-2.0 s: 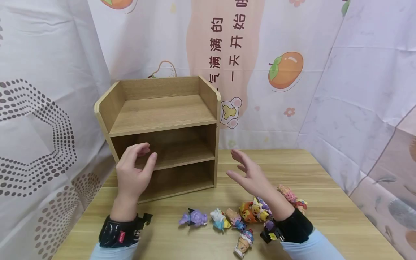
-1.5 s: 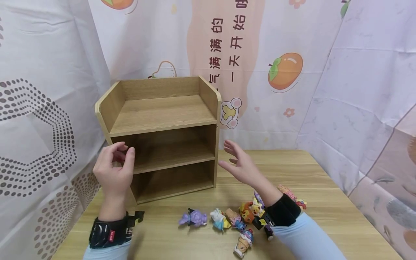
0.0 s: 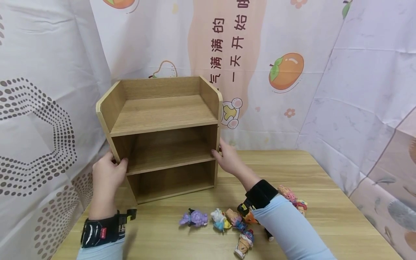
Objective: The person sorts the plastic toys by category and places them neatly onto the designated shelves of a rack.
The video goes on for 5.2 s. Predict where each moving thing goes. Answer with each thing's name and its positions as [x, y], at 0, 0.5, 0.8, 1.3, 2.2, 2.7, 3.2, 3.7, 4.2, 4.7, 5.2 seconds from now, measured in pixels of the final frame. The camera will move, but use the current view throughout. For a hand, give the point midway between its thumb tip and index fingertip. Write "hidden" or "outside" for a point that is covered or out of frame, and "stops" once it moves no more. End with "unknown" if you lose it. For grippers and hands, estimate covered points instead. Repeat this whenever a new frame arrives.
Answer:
wooden three-tier rack: [167, 139] [169, 140] [174, 141] [183, 140] [203, 140] [213, 139] [219, 139] [223, 138] [225, 136] stops
left hand: [124, 154] [125, 156] [131, 157] [142, 153] [160, 154] [170, 153] [176, 151] [179, 149] [181, 147] stops
right hand: [214, 144] [217, 145] [222, 147] [232, 148] [250, 149] [261, 151] [266, 152] [268, 152] stops

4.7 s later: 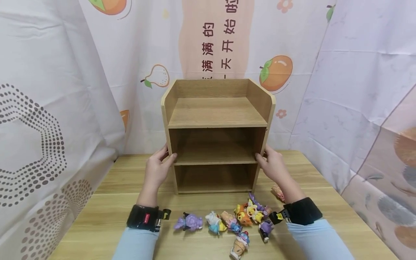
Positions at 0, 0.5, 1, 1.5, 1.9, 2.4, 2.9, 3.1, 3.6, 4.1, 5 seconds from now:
left hand: [175, 148] [176, 148] [176, 151] [175, 155] stops
right hand: [261, 150] [261, 150] [261, 150] [264, 147] [270, 148] [269, 159] [264, 169] [261, 176] [254, 191] [252, 206] [251, 211]

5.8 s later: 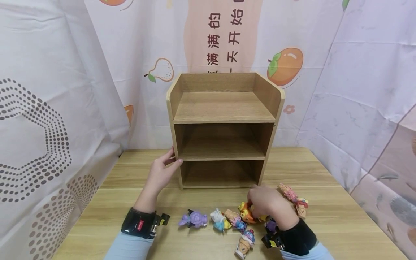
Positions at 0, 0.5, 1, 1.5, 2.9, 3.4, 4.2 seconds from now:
yellow figurine with white hood: [261, 216] [261, 216] [261, 215] [256, 204] [250, 172] [252, 166] [253, 150]
right hand: [258, 213] [256, 213] [256, 212] [257, 207] [252, 175] [255, 167] [257, 152]

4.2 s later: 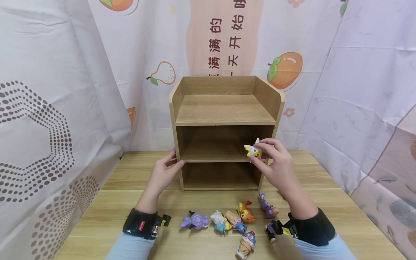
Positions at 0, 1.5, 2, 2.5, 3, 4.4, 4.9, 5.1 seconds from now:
yellow figurine with white hood: [254, 151] [257, 113] [255, 108] [254, 108] [255, 108] [253, 106] stops
right hand: [257, 153] [260, 113] [258, 109] [258, 108] [259, 110] [256, 105] stops

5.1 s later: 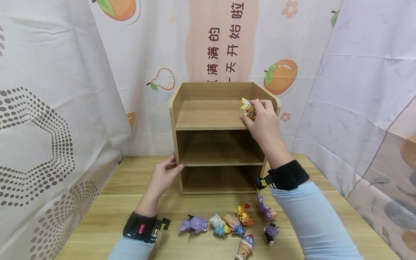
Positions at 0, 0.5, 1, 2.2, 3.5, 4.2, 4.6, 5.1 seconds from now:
right hand: [251, 109] [256, 111] [258, 125] [251, 179] [252, 218] stops

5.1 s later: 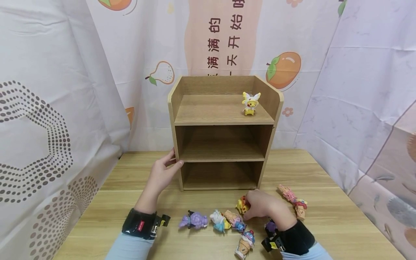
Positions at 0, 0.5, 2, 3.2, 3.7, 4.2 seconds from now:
orange and yellow figurine: [243, 206] [243, 205] [244, 195] [243, 174] [245, 170] [247, 165]
right hand: [251, 217] [250, 212] [246, 198] [247, 176] [250, 171] [253, 167]

